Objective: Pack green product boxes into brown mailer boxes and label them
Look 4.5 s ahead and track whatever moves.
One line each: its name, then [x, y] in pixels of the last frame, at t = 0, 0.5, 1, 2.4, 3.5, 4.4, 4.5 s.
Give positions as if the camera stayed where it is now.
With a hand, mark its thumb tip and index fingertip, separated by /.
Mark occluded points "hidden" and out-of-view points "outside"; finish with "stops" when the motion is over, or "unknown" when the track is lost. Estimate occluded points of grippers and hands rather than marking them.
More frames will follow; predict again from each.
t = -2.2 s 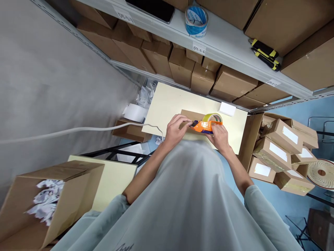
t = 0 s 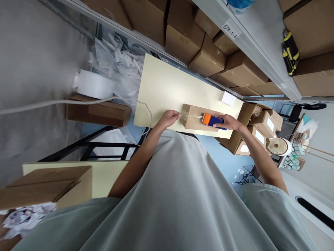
orange and blue tape dispenser: [212, 121] [210, 121] [213, 120] hidden [277, 35] [267, 44] [267, 44]
brown mailer box: [198, 118] [198, 118] [203, 119] [204, 119] [223, 128] [214, 122] [214, 122]
left hand: [183, 116]/[180, 117] [184, 116]/[180, 111] [206, 129]/[198, 108] [204, 128]/[196, 107] [281, 35]/[293, 14] [190, 116]/[185, 111] [191, 117]/[186, 112]

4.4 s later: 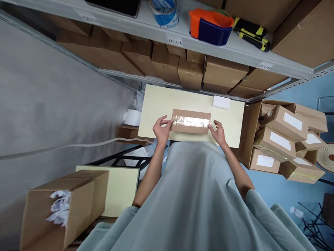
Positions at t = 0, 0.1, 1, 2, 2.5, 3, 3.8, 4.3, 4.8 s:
brown mailer box: [191, 121] [192, 122] [192, 123] [191, 122] [191, 123] [190, 122] [194, 127] [196, 127] [193, 128]
left hand: [171, 120]/[167, 117] [174, 121]/[170, 118] [175, 120]/[171, 117] [167, 119]/[168, 118] [178, 127]/[171, 119] [183, 133]/[175, 120] [184, 118]/[183, 122] [190, 115]/[184, 104] [214, 108]/[217, 103]
right hand: [210, 124]/[213, 121] [208, 124]/[211, 122] [201, 128]/[208, 118] unknown

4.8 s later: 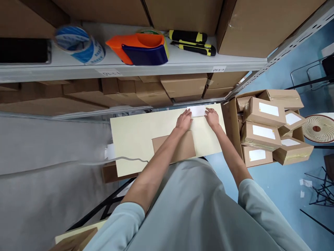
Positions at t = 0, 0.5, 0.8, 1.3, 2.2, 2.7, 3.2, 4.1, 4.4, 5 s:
white shipping label: [197, 111] [196, 110] [196, 110] [196, 110] [186, 107] hidden hidden [172, 159] [176, 162] [180, 160]
left hand: [191, 119]/[193, 113] [195, 118]/[198, 117] [195, 119]/[198, 118] [196, 121]/[199, 116] [184, 113]/[185, 114] unknown
right hand: [205, 115]/[203, 114] [207, 115]/[205, 116] [208, 115]/[205, 115] [207, 116]/[205, 114] [194, 113]/[193, 111] [191, 116]/[191, 114] [190, 116]/[191, 114] [183, 126]/[184, 129] [179, 159]/[184, 158] [183, 156]/[192, 156]

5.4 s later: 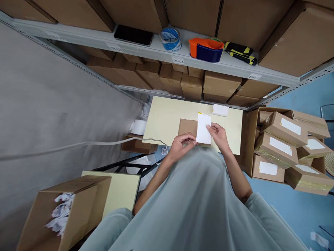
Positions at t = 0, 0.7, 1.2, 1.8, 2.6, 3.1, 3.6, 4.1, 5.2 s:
white shipping label: [204, 128] [196, 129] [198, 133] [161, 123] [135, 124] [145, 112] [163, 118] [181, 123] [176, 121]
white label backing paper: hidden hidden [190, 122] [137, 123] [56, 90] hidden hidden hidden hidden
left hand: [198, 142]/[196, 144] [198, 139]/[199, 142] [189, 133]/[188, 135] [121, 120]/[122, 124] [96, 87]/[74, 76] [134, 116]/[145, 120] [155, 118]/[158, 123] [172, 122]/[173, 126] [174, 127]/[173, 129]
right hand: [206, 126]/[207, 127] [200, 138]/[200, 140] [206, 133]/[206, 135] [175, 126]/[177, 130] [139, 128]/[144, 133] [146, 126]/[146, 129] [161, 136]/[161, 136] [188, 125]/[190, 129] [186, 127]/[185, 130]

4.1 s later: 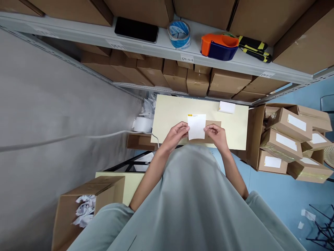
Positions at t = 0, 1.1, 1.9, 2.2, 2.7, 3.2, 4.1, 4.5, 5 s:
brown mailer box: [208, 131] [208, 131] [203, 131] [201, 127] [198, 126] stops
white shipping label: [197, 127] [192, 127] [209, 117] [210, 122] [202, 129] [199, 129] stops
left hand: [190, 127]/[188, 130] [192, 132]/[189, 133] [198, 141]/[191, 144] [192, 129]/[189, 130] [198, 127]/[196, 129] stops
right hand: [204, 128]/[205, 131] [205, 133]/[203, 135] [214, 118]/[216, 120] [215, 123]/[216, 125] [208, 131]/[208, 133] [206, 129]/[205, 129] stops

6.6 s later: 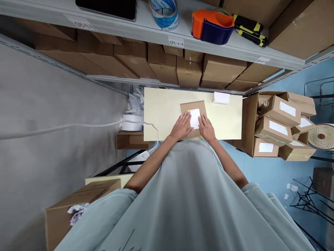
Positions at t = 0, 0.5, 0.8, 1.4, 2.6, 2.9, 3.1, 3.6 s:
left hand: [193, 127]/[191, 115] [193, 121]/[194, 111] [192, 122]/[193, 113] [193, 124]/[193, 115] [189, 134]/[195, 128] [188, 140]/[194, 133] [193, 129]/[194, 119] [189, 138]/[194, 130]
right hand: [199, 125]/[198, 117] [197, 115]/[197, 108] [197, 123]/[197, 115] [195, 122]/[195, 113] [199, 134]/[196, 126] [198, 136]/[197, 127] [196, 124]/[194, 116] [201, 135]/[196, 130]

